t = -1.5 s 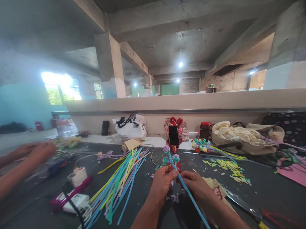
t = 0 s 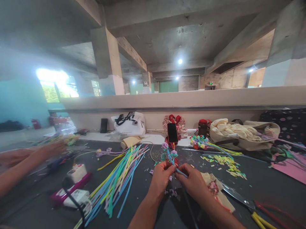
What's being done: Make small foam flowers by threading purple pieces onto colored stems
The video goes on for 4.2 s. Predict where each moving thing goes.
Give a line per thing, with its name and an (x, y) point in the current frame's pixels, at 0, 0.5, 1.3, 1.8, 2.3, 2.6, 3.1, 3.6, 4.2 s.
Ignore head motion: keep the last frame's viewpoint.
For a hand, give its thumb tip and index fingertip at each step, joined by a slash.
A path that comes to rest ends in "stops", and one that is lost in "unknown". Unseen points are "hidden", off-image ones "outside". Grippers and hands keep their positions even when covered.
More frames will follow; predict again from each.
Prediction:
left hand: (177, 167)/(177, 170) (176, 164)/(180, 167) (177, 167)/(175, 166) (175, 165)/(174, 165) (176, 164)/(176, 164) (176, 163)/(176, 165) (179, 165)/(177, 167) (174, 163)/(173, 162) (176, 165)/(177, 168)
right hand: (178, 174)/(178, 175) (178, 170)/(179, 176) (180, 172)/(182, 177) (178, 172)/(180, 179) (179, 173)/(177, 177) (180, 176)/(176, 163) (180, 176)/(176, 164) (179, 175)/(175, 169) (179, 171)/(176, 169)

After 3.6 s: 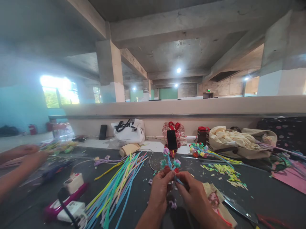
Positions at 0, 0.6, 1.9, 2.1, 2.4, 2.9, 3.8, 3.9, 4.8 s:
blue pipe-cleaner flower sprig with purple and green blossoms: (174, 176) (174, 175) (176, 178) (177, 179) (178, 178) (175, 179) (176, 182) (176, 182) (180, 179)
left hand: (174, 172)/(173, 171) (176, 174)/(176, 178) (176, 175)/(175, 178) (177, 176)/(175, 180) (177, 175)/(176, 180) (176, 174)/(178, 178) (175, 180)/(175, 182) (175, 180)/(175, 181) (179, 176)/(179, 180)
right hand: (179, 184)/(175, 179) (179, 181)/(176, 179) (180, 186)/(180, 184) (181, 187)/(179, 193) (180, 186)/(181, 190) (180, 186)/(176, 186) (177, 189)/(179, 193) stops

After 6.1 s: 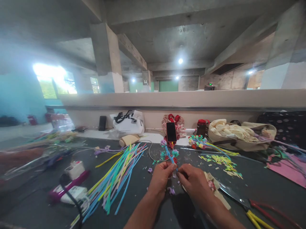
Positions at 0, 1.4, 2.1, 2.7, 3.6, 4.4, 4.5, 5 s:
right hand: (180, 173)/(179, 179) (176, 170)/(177, 176) (175, 169)/(177, 176) (175, 170)/(178, 176) (175, 173)/(180, 179) (178, 176)/(181, 179) (179, 176)/(181, 180) (179, 172)/(180, 178)

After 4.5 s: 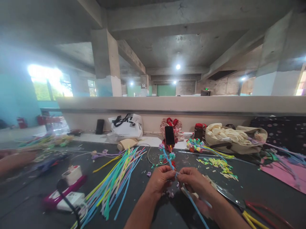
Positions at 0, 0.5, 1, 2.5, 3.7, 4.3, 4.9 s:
left hand: (176, 173)/(174, 174) (175, 173)/(172, 175) (172, 169)/(168, 172) (173, 177)/(171, 178) (170, 164)/(166, 166) (176, 168)/(177, 171) (178, 169)/(179, 173)
right hand: (178, 178)/(180, 182) (178, 175)/(179, 180) (173, 182)/(171, 181) (176, 183)/(174, 186) (178, 176)/(178, 183) (179, 175)/(178, 182) (180, 172)/(178, 178)

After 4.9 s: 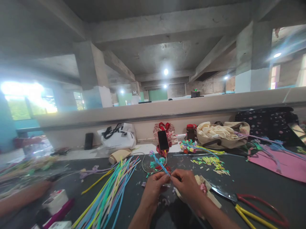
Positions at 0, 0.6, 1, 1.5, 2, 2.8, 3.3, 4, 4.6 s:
blue pipe-cleaner flower sprig with purple and green blossoms: (169, 176) (166, 177) (166, 178) (166, 182) (167, 179) (166, 179) (167, 178) (164, 182) (164, 182)
left hand: (170, 175)/(172, 178) (167, 175)/(165, 179) (167, 176)/(165, 177) (167, 178)/(166, 177) (166, 175)/(165, 175) (167, 176)/(164, 179) (166, 174)/(169, 178) (160, 169)/(164, 175) (158, 168)/(162, 169)
right hand: (173, 177)/(171, 184) (172, 178)/(172, 184) (169, 187)/(168, 190) (169, 188)/(169, 193) (169, 184)/(168, 190) (173, 183)/(170, 188) (172, 181)/(172, 186) (172, 187)/(171, 191) (171, 188)/(171, 191)

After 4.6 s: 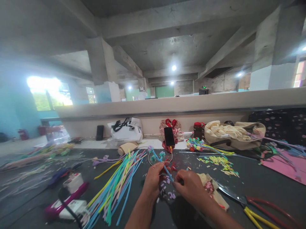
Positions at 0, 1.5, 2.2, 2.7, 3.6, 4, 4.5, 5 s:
blue pipe-cleaner flower sprig with purple and green blossoms: (171, 176) (175, 175) (184, 157) (180, 151) (181, 153) (186, 164) (190, 180) (174, 155)
left hand: (165, 162)/(169, 164) (174, 167)/(175, 177) (185, 158)/(190, 158) (191, 150)/(190, 156) (184, 151)/(182, 159) (186, 165)/(188, 175) (192, 184)/(192, 190) (175, 154)/(175, 164)
right hand: (177, 182)/(177, 185) (181, 177)/(181, 183) (188, 163)/(189, 167) (192, 146)/(192, 145) (192, 155)/(188, 156) (195, 164)/(193, 162) (196, 174)/(191, 175) (185, 163)/(181, 166)

